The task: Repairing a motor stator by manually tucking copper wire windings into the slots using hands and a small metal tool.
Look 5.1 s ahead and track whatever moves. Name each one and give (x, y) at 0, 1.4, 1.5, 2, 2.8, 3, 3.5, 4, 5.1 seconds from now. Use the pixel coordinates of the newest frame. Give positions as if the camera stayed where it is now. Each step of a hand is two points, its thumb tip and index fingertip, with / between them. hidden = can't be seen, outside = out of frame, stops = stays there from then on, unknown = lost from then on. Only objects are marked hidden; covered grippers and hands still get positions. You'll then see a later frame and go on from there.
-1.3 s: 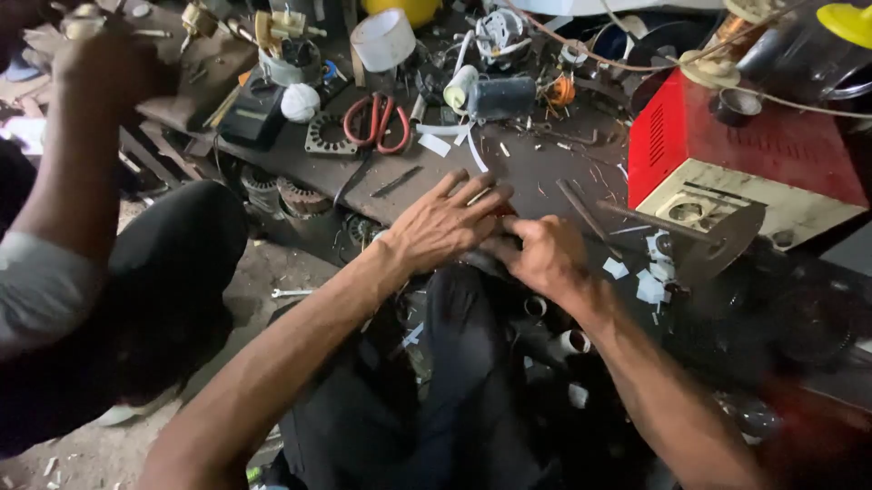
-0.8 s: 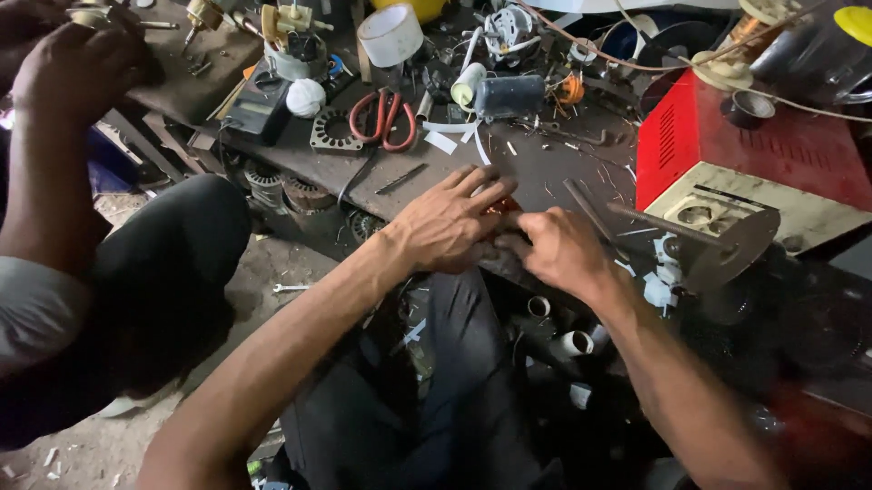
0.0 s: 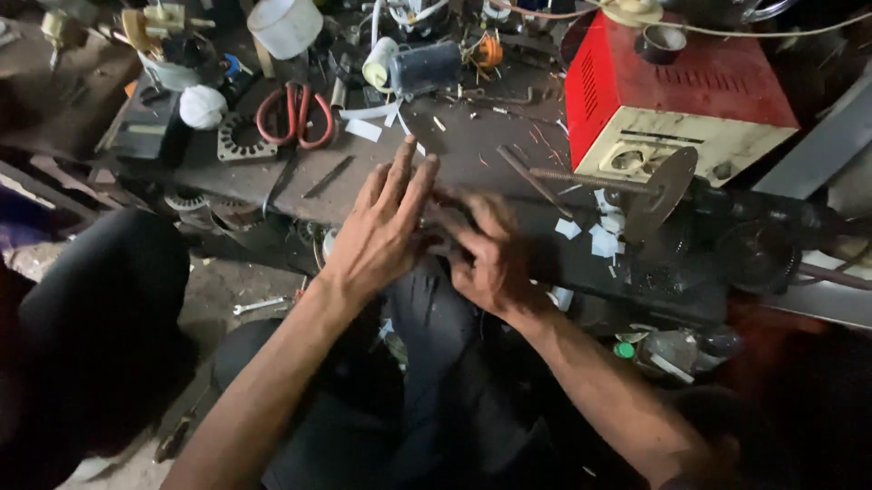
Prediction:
motor stator with copper windings: (426, 220) (398, 214) (400, 214) (405, 213) (409, 211) (409, 214) (396, 206) (409, 211) (402, 204)
left hand: (427, 217)/(439, 156) (378, 234)/(399, 179) (386, 235)/(406, 180) (395, 230)/(420, 198) (408, 243)/(406, 221) (408, 248)/(403, 236) (395, 239)/(397, 234) (400, 236)/(423, 221) (410, 218)/(412, 213)
right hand: (447, 244)/(422, 208) (428, 209)/(437, 205) (424, 231)/(425, 212) (416, 246)/(396, 220) (407, 252)/(406, 236) (403, 260)/(419, 242) (379, 266)/(402, 227) (418, 238)/(422, 229) (408, 237)/(418, 215)

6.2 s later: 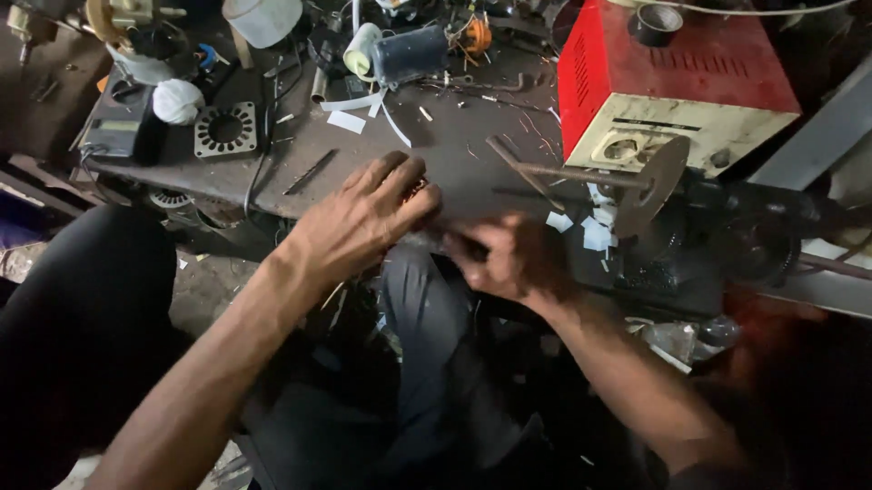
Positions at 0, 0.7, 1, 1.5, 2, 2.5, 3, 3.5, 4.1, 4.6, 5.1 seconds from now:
motor stator with copper windings: (409, 201) (394, 196) (390, 195) (386, 197) (383, 198) (388, 196) (388, 199) (393, 196) stops
left hand: (403, 221)/(430, 192) (399, 169)/(368, 110) (395, 170)/(359, 123) (392, 164)/(383, 137) (388, 172)/(376, 136) (401, 173)/(373, 133) (386, 168)/(361, 126) (399, 163)/(376, 153) (405, 153)/(387, 153) (347, 228)/(347, 220) (321, 173)/(309, 164)
right hand: (440, 237)/(439, 222) (416, 246)/(394, 212) (406, 247)/(390, 215) (400, 248)/(390, 212) (403, 243)/(394, 224) (405, 251)/(388, 208) (401, 244)/(381, 218) (410, 238)/(411, 216) (394, 243)/(389, 226) (403, 248)/(399, 207) (403, 244)/(399, 210)

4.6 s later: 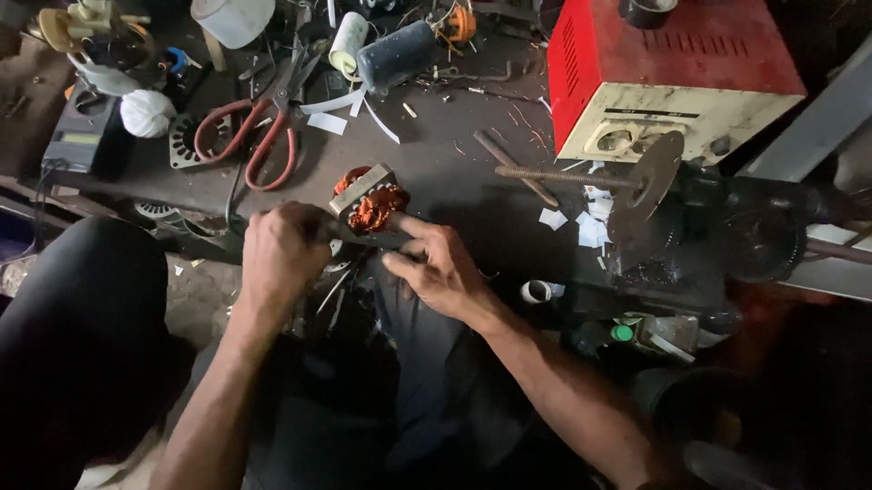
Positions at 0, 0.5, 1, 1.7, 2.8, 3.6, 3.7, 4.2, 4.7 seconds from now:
left hand: (330, 237)/(331, 229) (299, 182)/(286, 173) (381, 164)/(370, 177) (399, 149)/(389, 169) (400, 154)/(370, 160) (384, 158)/(371, 163) (386, 161)/(370, 158) (383, 162)/(367, 162) (377, 165)/(363, 160)
right hand: (386, 260)/(381, 215) (385, 256)/(382, 218) (382, 260)/(374, 220) (367, 259)/(372, 220) (379, 237)/(369, 229) (393, 214)/(389, 241) (374, 205)/(381, 236) (373, 217)/(386, 244) (377, 216)/(376, 222)

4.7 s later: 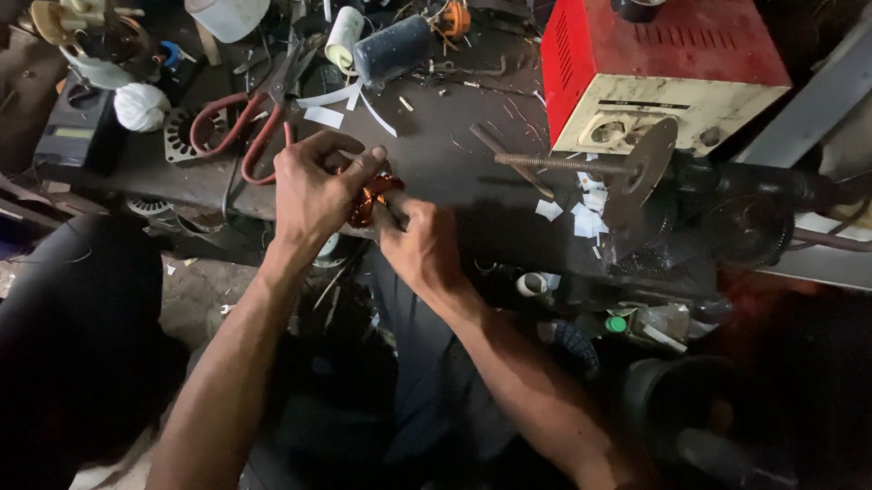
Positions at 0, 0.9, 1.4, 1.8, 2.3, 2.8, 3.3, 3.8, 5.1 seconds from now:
left hand: (377, 154)/(363, 150) (384, 141)/(369, 142) (375, 144)/(365, 153) (378, 144)/(367, 160) (373, 144)/(360, 178) (376, 148)/(368, 173) (385, 152)/(368, 185) (382, 153)/(362, 187) (376, 150)/(367, 160)
right hand: (377, 205)/(376, 211) (368, 240)/(354, 187) (373, 254)/(358, 196) (374, 258)/(359, 200) (371, 268)/(358, 205) (387, 269)/(363, 206) (386, 240)/(376, 235) (391, 214)/(396, 240) (383, 228)/(395, 217)

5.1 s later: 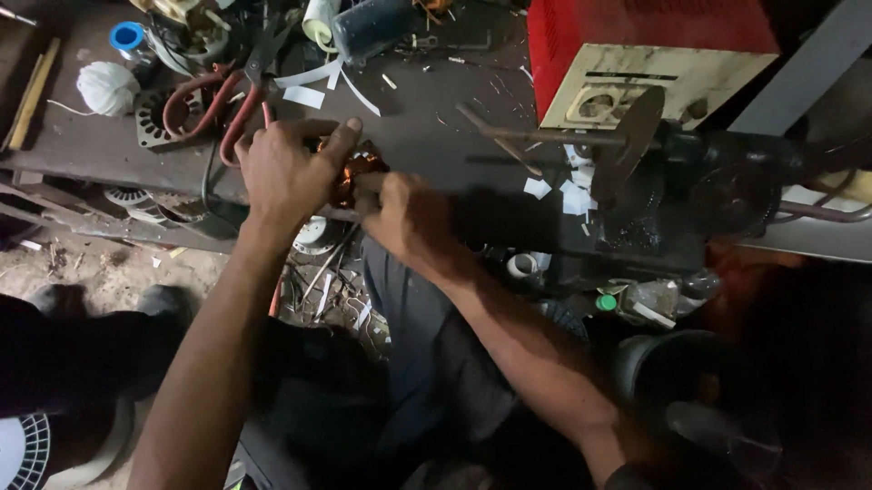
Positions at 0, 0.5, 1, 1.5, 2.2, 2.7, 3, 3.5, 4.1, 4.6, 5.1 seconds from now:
thin flat metal tool: (500, 139) (500, 139) (500, 139) (489, 135) (486, 242) (413, 181) (413, 189) (426, 190) (421, 175) (411, 186) (422, 185)
left hand: (356, 128)/(347, 139) (351, 133)/(337, 120) (341, 134)/(333, 121) (279, 158)/(262, 136) (430, 269)/(430, 280) (347, 134)/(318, 97) (340, 139)/(325, 98) (349, 139)/(335, 111) (358, 125)/(336, 109) (365, 128)/(368, 119) (358, 132)/(363, 122)
right hand: (368, 210)/(379, 199) (363, 211)/(351, 189) (369, 235)/(351, 190) (496, 133)/(503, 135) (452, 250)/(436, 254) (388, 181)/(386, 189) (389, 183)/(385, 174) (402, 181)/(395, 177) (388, 172)/(387, 169) (381, 188)/(380, 180) (396, 187)/(394, 177)

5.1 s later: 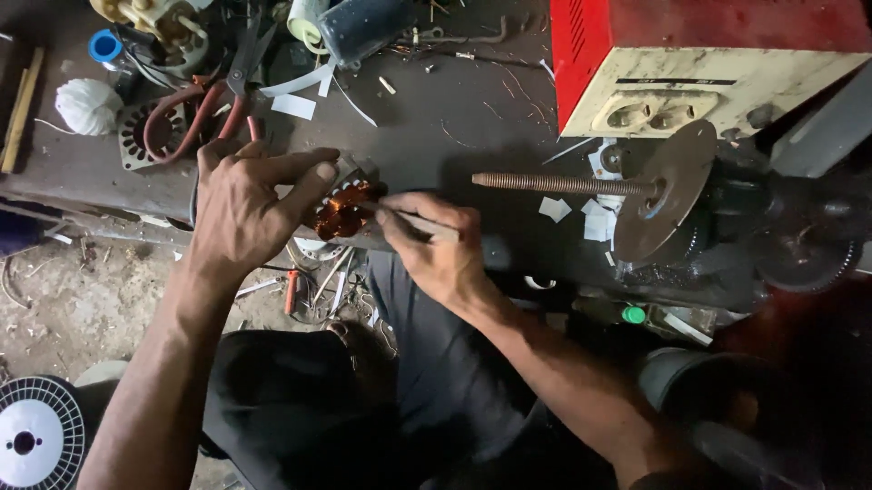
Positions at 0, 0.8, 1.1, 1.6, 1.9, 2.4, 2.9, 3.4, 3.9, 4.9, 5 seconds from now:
motor stator with copper windings: (343, 200) (344, 199) (343, 198) (345, 196) (344, 198) (348, 200) (344, 198) (343, 198) (334, 207) (300, 217) (301, 217)
thin flat metal tool: (413, 220) (413, 219) (397, 223) (402, 248) (399, 222) (402, 238) (417, 223) (381, 252) (410, 254) (352, 286) (354, 285)
left hand: (330, 174)/(339, 157) (329, 164)/(341, 164) (330, 167)/(339, 160) (331, 161)/(337, 159) (331, 169)/(338, 150) (330, 176)/(306, 125) (334, 178)/(340, 145) (327, 172)/(339, 155) (297, 188)/(309, 157) (219, 240)/(225, 195) (217, 237)/(224, 193)
right hand: (383, 223)/(381, 212) (381, 218)/(376, 207) (367, 231)/(363, 222) (377, 235)/(378, 241) (370, 216)/(366, 212) (374, 223)/(370, 222) (385, 218)/(384, 210) (361, 245)/(360, 234) (385, 244)/(379, 239) (324, 275)/(324, 271) (327, 277)/(325, 270)

